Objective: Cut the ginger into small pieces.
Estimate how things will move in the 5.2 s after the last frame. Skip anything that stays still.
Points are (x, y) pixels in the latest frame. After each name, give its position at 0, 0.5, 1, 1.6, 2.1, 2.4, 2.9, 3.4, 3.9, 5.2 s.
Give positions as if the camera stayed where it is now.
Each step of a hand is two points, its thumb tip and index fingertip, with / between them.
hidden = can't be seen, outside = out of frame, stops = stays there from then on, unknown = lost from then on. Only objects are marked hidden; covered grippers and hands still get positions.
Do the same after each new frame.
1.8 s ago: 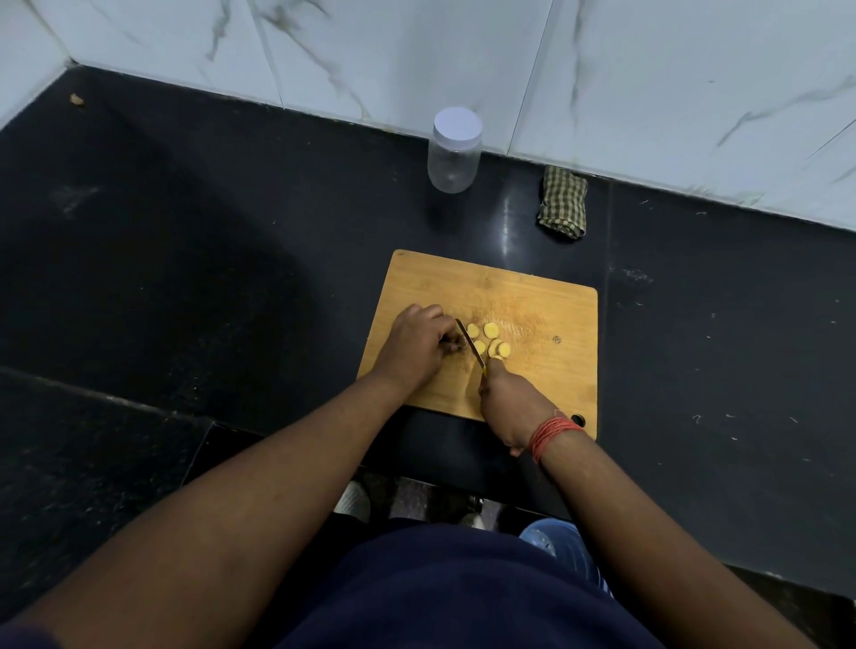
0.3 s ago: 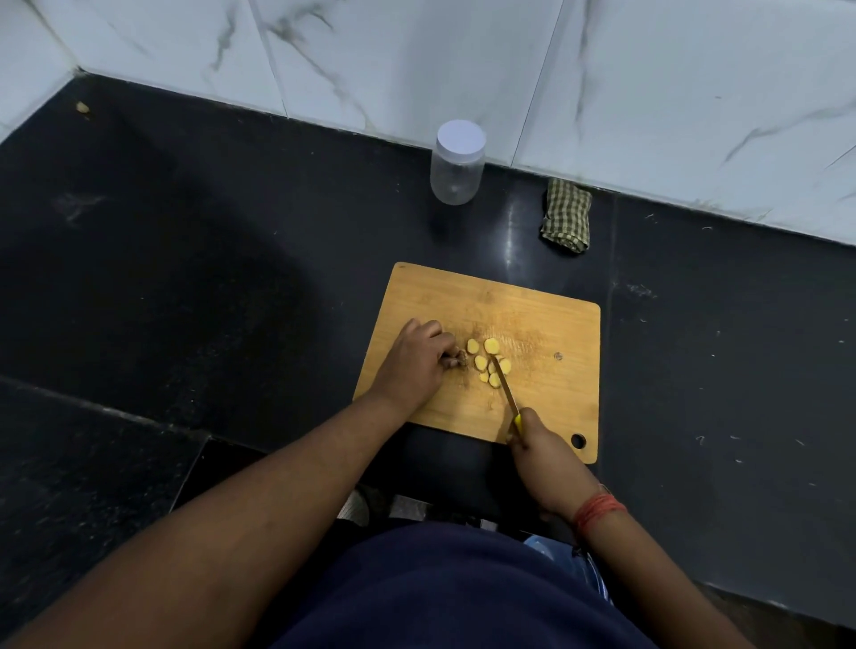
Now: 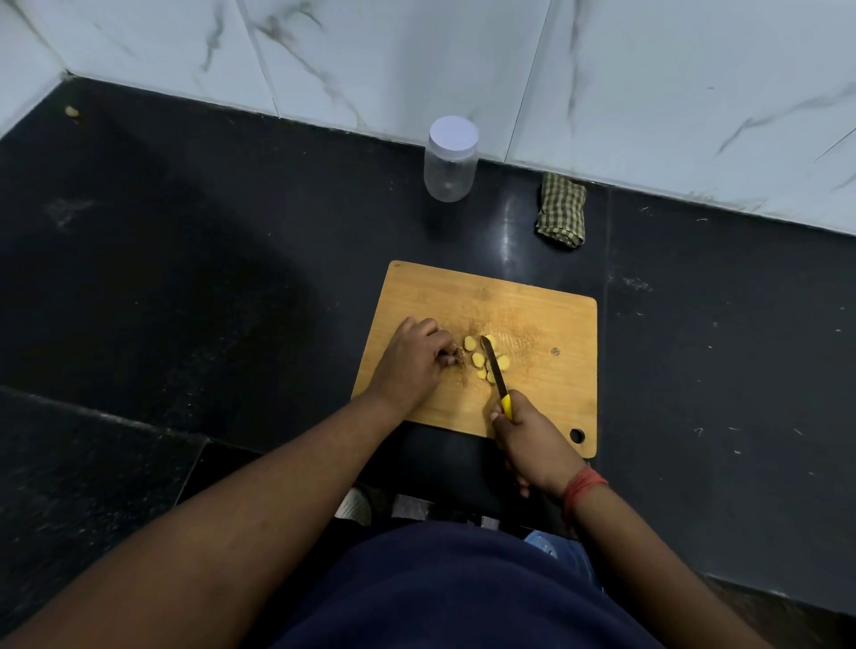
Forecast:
yellow-handled knife: (499, 379) (470, 368) (467, 363) (501, 381) (469, 367) (468, 364) (464, 361) (492, 397) (467, 364) (488, 390)
right hand: (492, 408)/(488, 413) (481, 406)/(476, 401) (477, 408)/(471, 388) (504, 415)/(500, 408) (475, 401)/(474, 400) (482, 408)/(472, 395) (478, 419)/(473, 379) (508, 437)/(501, 413) (474, 401)/(468, 393) (499, 433)/(490, 421)

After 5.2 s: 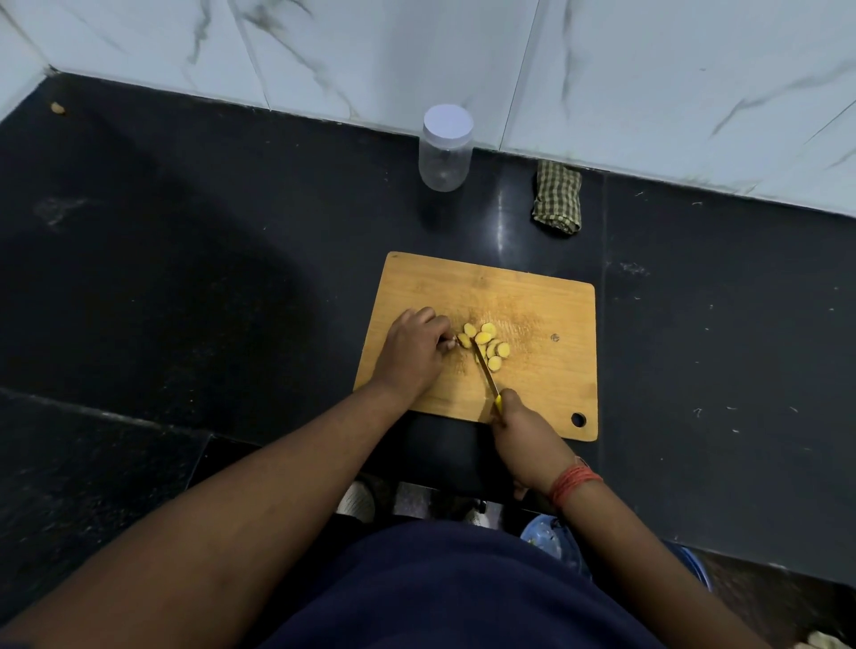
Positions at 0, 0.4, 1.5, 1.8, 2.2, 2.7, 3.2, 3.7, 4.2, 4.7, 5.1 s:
yellow-handled knife: (490, 377) (472, 361) (477, 385) (481, 376) (485, 366) (474, 365) (468, 358) (464, 347) (474, 378) (481, 370) (466, 373)
right hand: (502, 419)/(493, 408) (477, 393)/(472, 387) (495, 427)/(488, 396) (494, 415)/(488, 393) (490, 400)/(489, 400) (475, 395)/(475, 397) (466, 387)/(464, 377) (475, 388)/(462, 373) (489, 429)/(481, 396) (489, 405)/(484, 403) (458, 404)/(459, 408)

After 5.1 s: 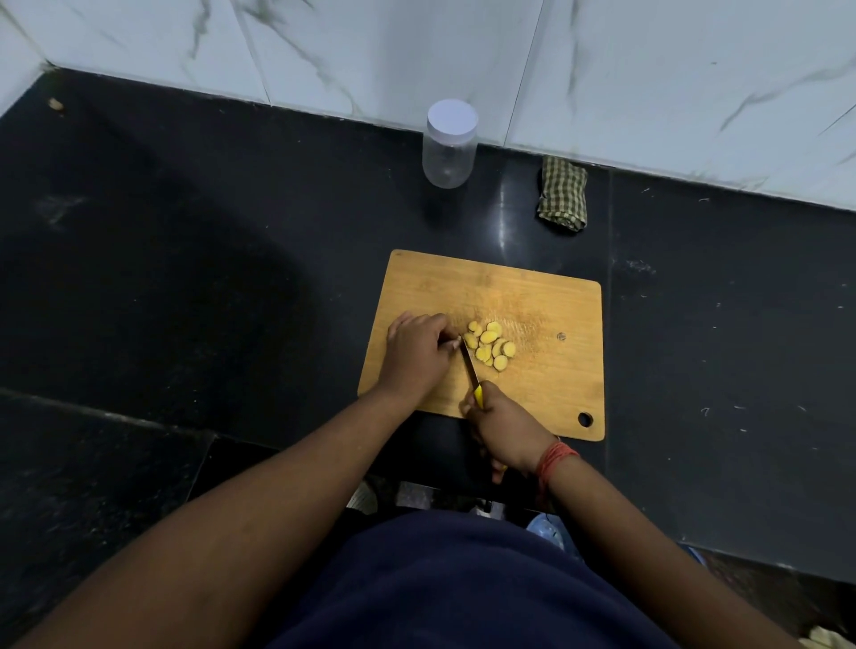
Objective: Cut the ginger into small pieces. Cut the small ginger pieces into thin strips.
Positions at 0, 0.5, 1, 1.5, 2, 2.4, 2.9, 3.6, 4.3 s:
yellow-handled knife: (472, 373) (477, 359) (468, 360) (466, 360) (458, 341) (464, 361) (494, 386) (485, 370) (503, 363)
right hand: (464, 404)/(465, 409) (472, 388)/(470, 377) (466, 391)/(467, 394) (472, 396)/(464, 390) (468, 380)/(452, 358) (479, 409)/(465, 389) (498, 421)/(495, 407) (478, 400)/(477, 404) (494, 392)/(491, 391)

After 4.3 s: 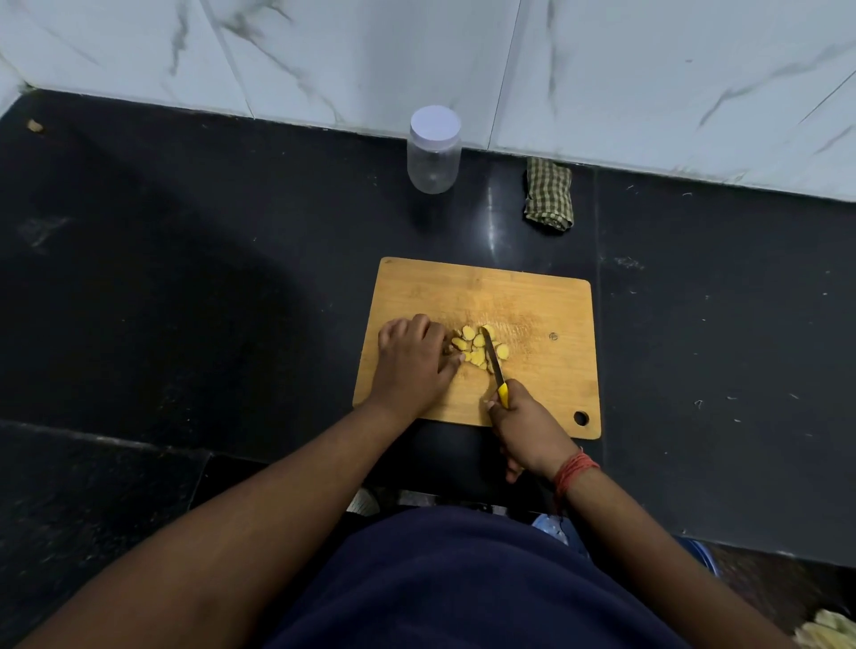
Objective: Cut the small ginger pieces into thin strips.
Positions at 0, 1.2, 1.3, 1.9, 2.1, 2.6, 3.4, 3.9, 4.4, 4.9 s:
yellow-handled knife: (496, 367) (529, 346) (527, 347) (541, 349) (538, 348) (523, 346) (521, 347) (547, 350) (541, 361) (532, 371)
pile of ginger slices: (477, 348) (447, 344) (449, 340) (455, 343) (457, 344) (435, 339) (442, 339) (430, 326) stops
left hand: (461, 354)/(443, 339) (459, 363)/(450, 332) (461, 367)/(455, 345) (492, 350)/(490, 333) (465, 353)/(458, 329) (422, 335)/(415, 315) (441, 352)/(434, 351) (496, 354)/(498, 351) (493, 362)/(493, 350) (493, 366)/(485, 345)
right hand: (489, 396)/(486, 394) (516, 375)/(516, 382) (515, 375)/(515, 383) (529, 378)/(527, 387) (526, 377)/(525, 386) (510, 376)/(512, 384) (509, 376)/(511, 384) (533, 380)/(533, 388) (528, 391)/(529, 399) (520, 397)/(520, 405)

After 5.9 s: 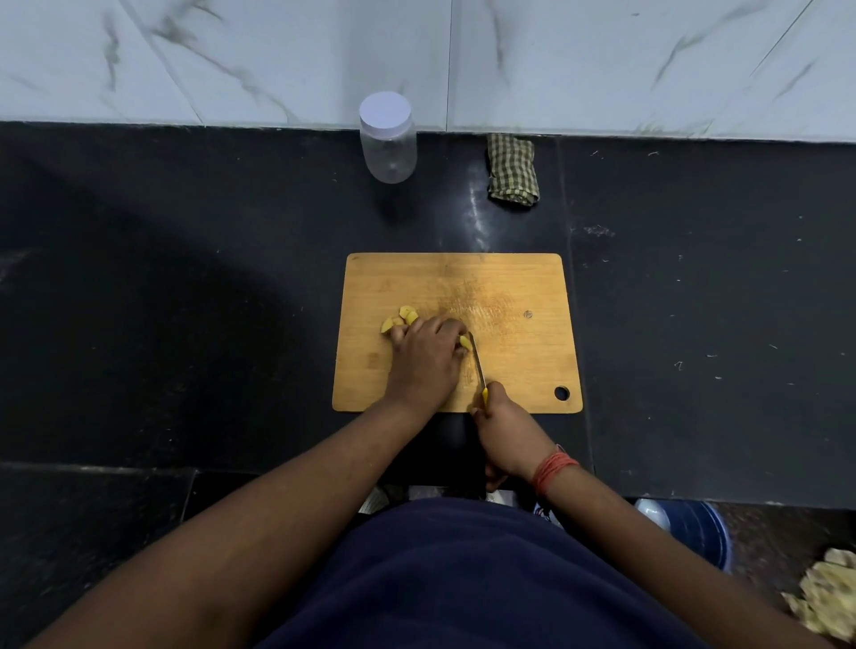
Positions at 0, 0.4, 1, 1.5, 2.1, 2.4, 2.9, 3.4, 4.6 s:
yellow-handled knife: (480, 372) (477, 372) (480, 379) (496, 374) (501, 374) (501, 375) (486, 373) (479, 367) (472, 363)
right hand: (482, 408)/(474, 388) (473, 412)/(469, 398) (470, 415)/(469, 406) (487, 408)/(484, 396) (492, 406)/(490, 409) (491, 408)/(491, 408) (487, 406)/(484, 409) (481, 402)/(473, 396) (480, 401)/(474, 397)

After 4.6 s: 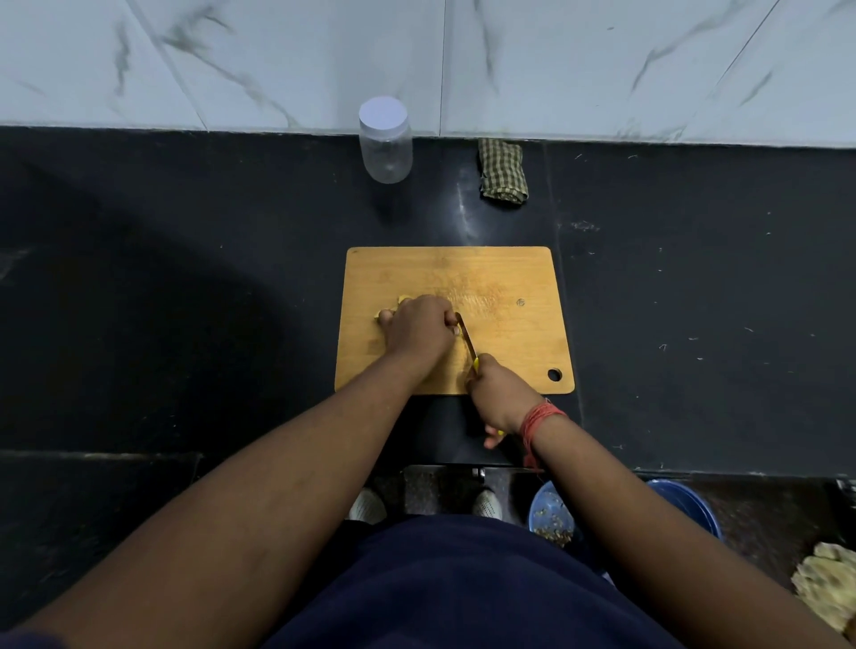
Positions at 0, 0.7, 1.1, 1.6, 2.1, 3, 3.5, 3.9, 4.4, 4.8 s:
yellow-handled knife: (469, 345) (484, 372) (467, 346) (466, 345) (467, 355) (473, 359) (505, 360) (490, 355) (496, 357) (497, 351)
pile of ginger slices: (397, 304) (397, 304) (397, 304) (397, 304) (397, 304) (397, 304) (397, 304) (410, 317) stops
round ginger slice: (457, 328) (461, 330) (457, 329) (457, 329) (461, 330) (466, 329) (501, 321) stops
round ginger slice: hidden hidden hidden hidden hidden hidden (415, 324) (416, 324) (441, 321) (447, 321)
left hand: (451, 322)/(454, 325) (452, 322)/(455, 322) (447, 325)/(454, 323) (449, 324)/(451, 326) (450, 324)/(451, 325) (424, 331)/(427, 320) (396, 338)/(386, 322) (421, 336)/(408, 320) (443, 327)/(438, 303) (419, 325)/(420, 302)
right hand: (477, 381)/(472, 378) (495, 412)/(484, 398) (477, 382)/(466, 378) (480, 384)/(467, 379) (478, 394)/(466, 389) (485, 393)/(477, 388) (508, 393)/(501, 381) (492, 387)/(489, 383) (498, 386)/(497, 393) (498, 381)/(496, 382)

